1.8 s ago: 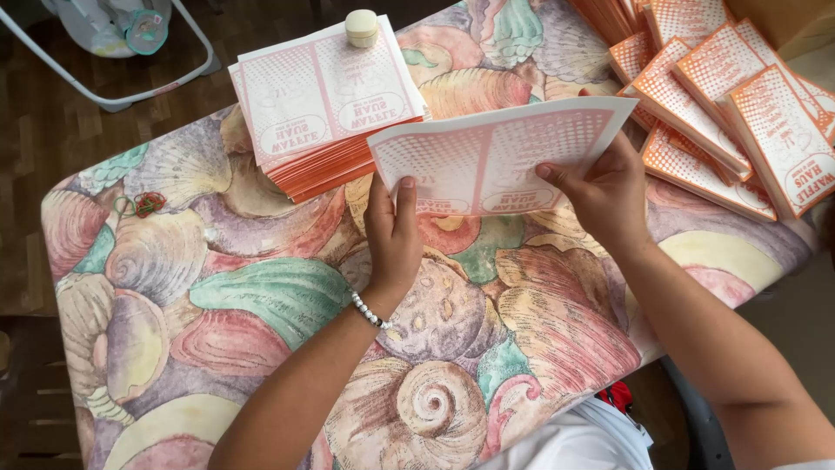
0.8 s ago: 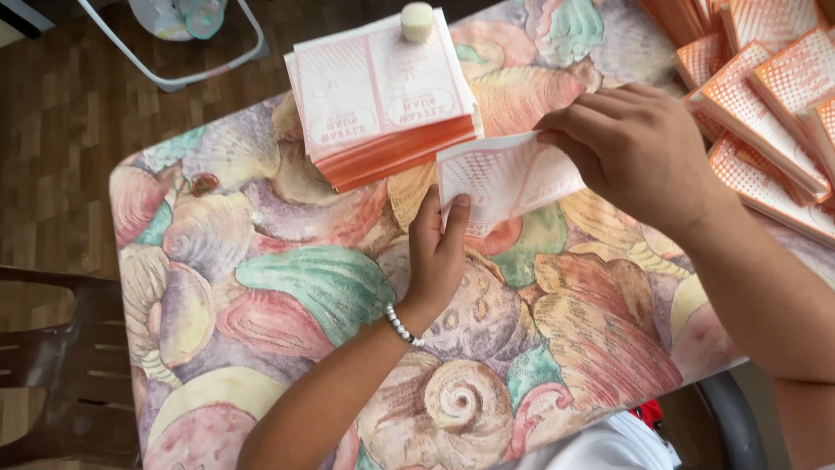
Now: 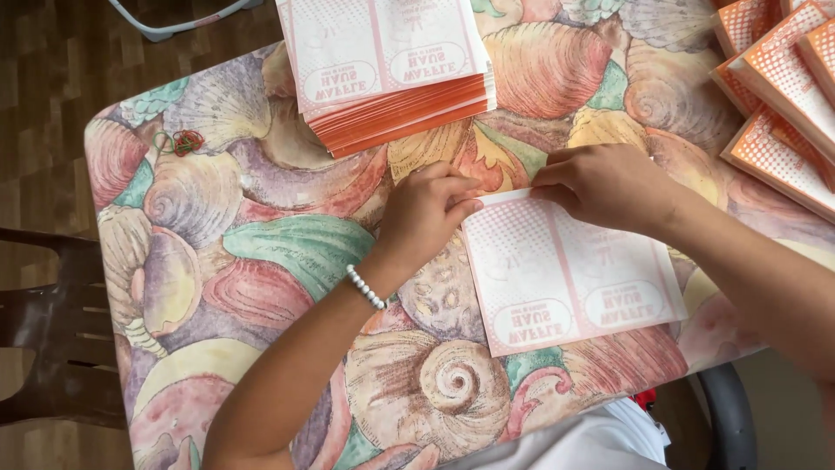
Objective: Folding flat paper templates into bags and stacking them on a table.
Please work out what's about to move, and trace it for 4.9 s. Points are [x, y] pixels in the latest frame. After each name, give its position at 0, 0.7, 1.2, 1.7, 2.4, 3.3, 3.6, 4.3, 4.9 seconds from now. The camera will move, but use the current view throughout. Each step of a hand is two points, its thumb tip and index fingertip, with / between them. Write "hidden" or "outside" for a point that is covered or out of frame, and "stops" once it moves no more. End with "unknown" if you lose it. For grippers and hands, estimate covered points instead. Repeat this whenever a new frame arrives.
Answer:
left hand: [477, 205]/[478, 187] [479, 204]/[482, 202] [475, 198]/[482, 198] [493, 207]/[485, 209] [481, 209]/[480, 218] [496, 240]/[501, 204] [496, 237]/[506, 205] [511, 240]/[512, 212] [505, 230]/[539, 198]
right hand: [540, 189]/[530, 185] [541, 188]/[536, 187] [566, 192]/[528, 185] [550, 213]/[523, 197] [550, 214]/[510, 196] [553, 210]/[539, 200] [559, 210]/[528, 191] [563, 203]/[569, 207] [624, 190]/[617, 200]

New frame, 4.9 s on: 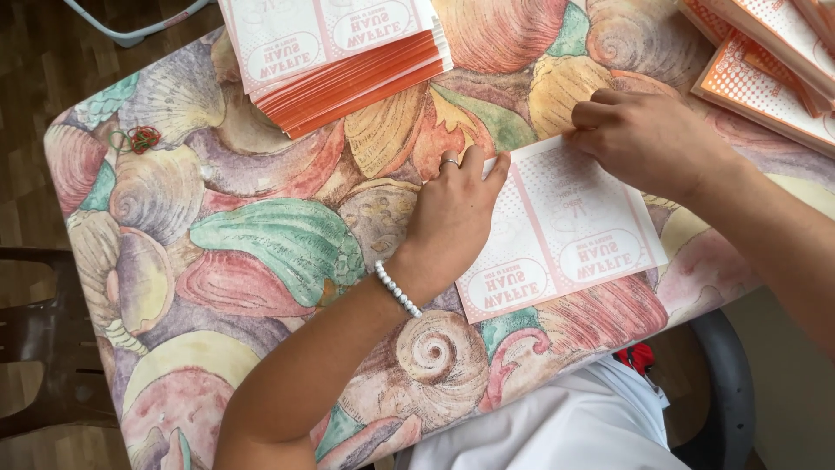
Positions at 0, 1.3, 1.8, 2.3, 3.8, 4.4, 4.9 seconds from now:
orange and white printed paper bag template: [548, 222] [540, 228] [537, 227] [532, 225] [524, 225] [601, 37] [590, 51]
left hand: [468, 191]/[500, 155] [482, 192]/[517, 154] [438, 208]/[455, 176] [432, 207]/[451, 171] [513, 184]/[503, 145] [530, 71]/[531, 53] [527, 79]/[532, 72]
right hand: [590, 137]/[584, 149] [611, 129]/[600, 127] [592, 150]/[592, 151] [602, 96]/[594, 94] unknown

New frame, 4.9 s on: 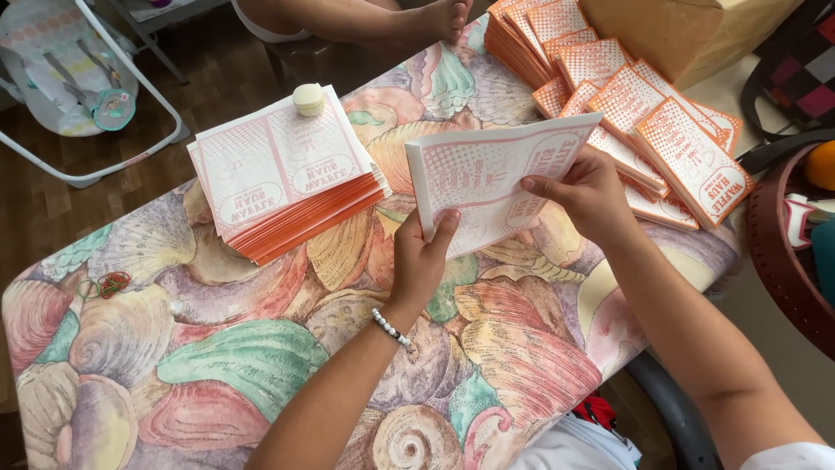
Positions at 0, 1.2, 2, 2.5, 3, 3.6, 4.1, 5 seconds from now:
orange and white printed paper bag template: [493, 185] [466, 307] [468, 304] [466, 304] [468, 305] [470, 305] [470, 303] [480, 305]
left hand: [453, 210]/[456, 203] [427, 310]/[413, 277] [399, 314]/[377, 280] [399, 313]/[375, 279] [400, 314]/[381, 280] [399, 312]/[379, 278] [400, 311]/[389, 255] [413, 308]/[404, 260]
right hand: [518, 189]/[524, 162] [401, 229]/[402, 226] [385, 266]/[382, 262] [387, 268]/[386, 267] [402, 275]/[407, 275] [400, 272]/[412, 275] [411, 267]/[410, 267] [485, 245]/[473, 240]

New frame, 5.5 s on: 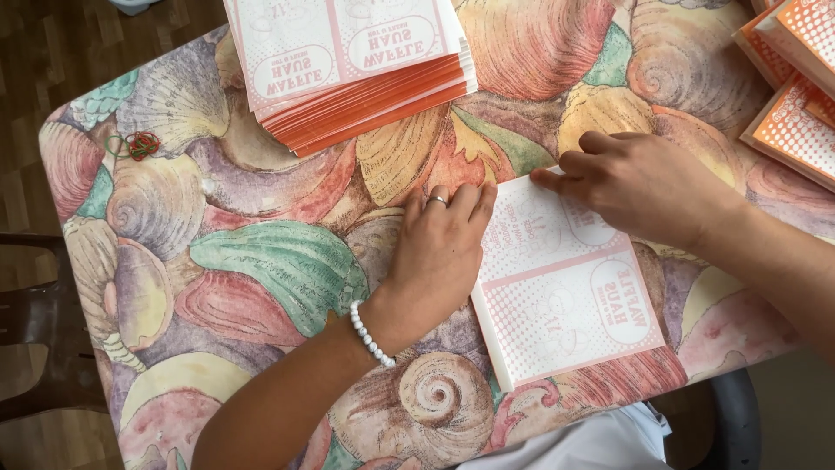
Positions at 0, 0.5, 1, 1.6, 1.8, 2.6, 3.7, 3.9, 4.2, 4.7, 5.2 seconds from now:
orange and white printed paper bag template: [558, 266] [560, 264] [555, 272] [554, 267] [550, 268] [555, 270] [568, 195] [561, 171] [521, 186] [550, 237] [579, 241]
left hand: [469, 232]/[490, 183] [460, 213]/[504, 181] [462, 223]/[500, 179] [448, 228]/[472, 192] [455, 230]/[463, 196] [469, 219]/[462, 210] [461, 154]/[471, 133] [439, 132]/[458, 137] [448, 138]/[442, 118] [536, 268]/[493, 175] [506, 249]/[521, 219]
right hand: [587, 181]/[538, 174] [583, 178]/[555, 170] [584, 166]/[558, 157] [518, 200]/[514, 201] [564, 186]/[558, 183] [613, 178]/[601, 92] [631, 154]/[619, 152] [628, 148]/[616, 143] [661, 188]/[674, 52] [524, 247]/[531, 178] [553, 234]/[576, 205]

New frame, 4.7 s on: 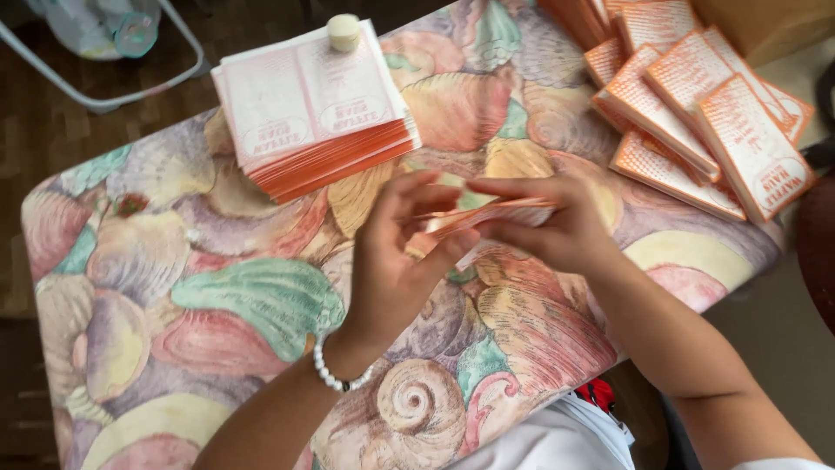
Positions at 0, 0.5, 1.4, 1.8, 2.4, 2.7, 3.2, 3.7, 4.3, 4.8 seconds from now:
orange and white printed paper bag template: [485, 222] [507, 228] [464, 251] [458, 251] [479, 229] [469, 247] [454, 262] [404, 262] [415, 257] [450, 237]
left hand: [477, 234]/[441, 179] [457, 231]/[464, 210] [439, 216]/[443, 201] [436, 217]/[439, 207] [433, 216]/[436, 203] [433, 216]/[434, 203] [424, 218]/[434, 215] [403, 211]/[412, 213] [401, 198]/[403, 188] [410, 207]/[416, 196]
right hand: [471, 240]/[468, 188] [492, 233]/[503, 210] [516, 237]/[538, 218] [507, 275]/[517, 243] [523, 216]/[531, 206] [528, 224]/[536, 205] [511, 239]/[522, 231] [465, 292]/[453, 252] [486, 268]/[479, 243] [510, 213]/[509, 197]

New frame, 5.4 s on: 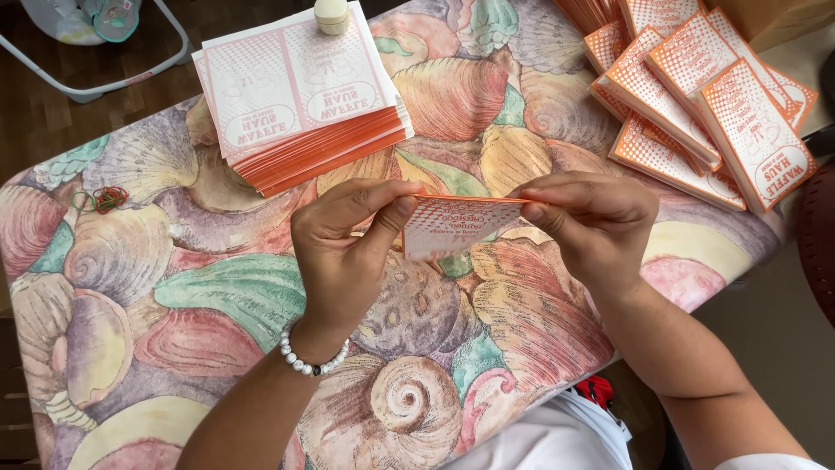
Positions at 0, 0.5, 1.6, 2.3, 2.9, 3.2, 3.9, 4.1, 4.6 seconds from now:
orange and white printed paper bag template: [454, 225] [464, 233] [497, 218] [504, 236] stops
left hand: [413, 198]/[411, 185] [412, 198]/[407, 178] [432, 229]/[428, 218] [459, 271]/[454, 237] [469, 277]/[465, 224] [465, 278]/[464, 225] [462, 289]/[464, 230] [461, 289]/[465, 229] [473, 287]/[469, 225]
right hand: [523, 212]/[533, 196] [537, 197]/[541, 183] [443, 245]/[448, 243] [494, 285]/[490, 281] [559, 275]/[545, 264] [562, 267]/[545, 264] [583, 262]/[568, 259] [582, 265]/[567, 259] [490, 230]/[474, 208]

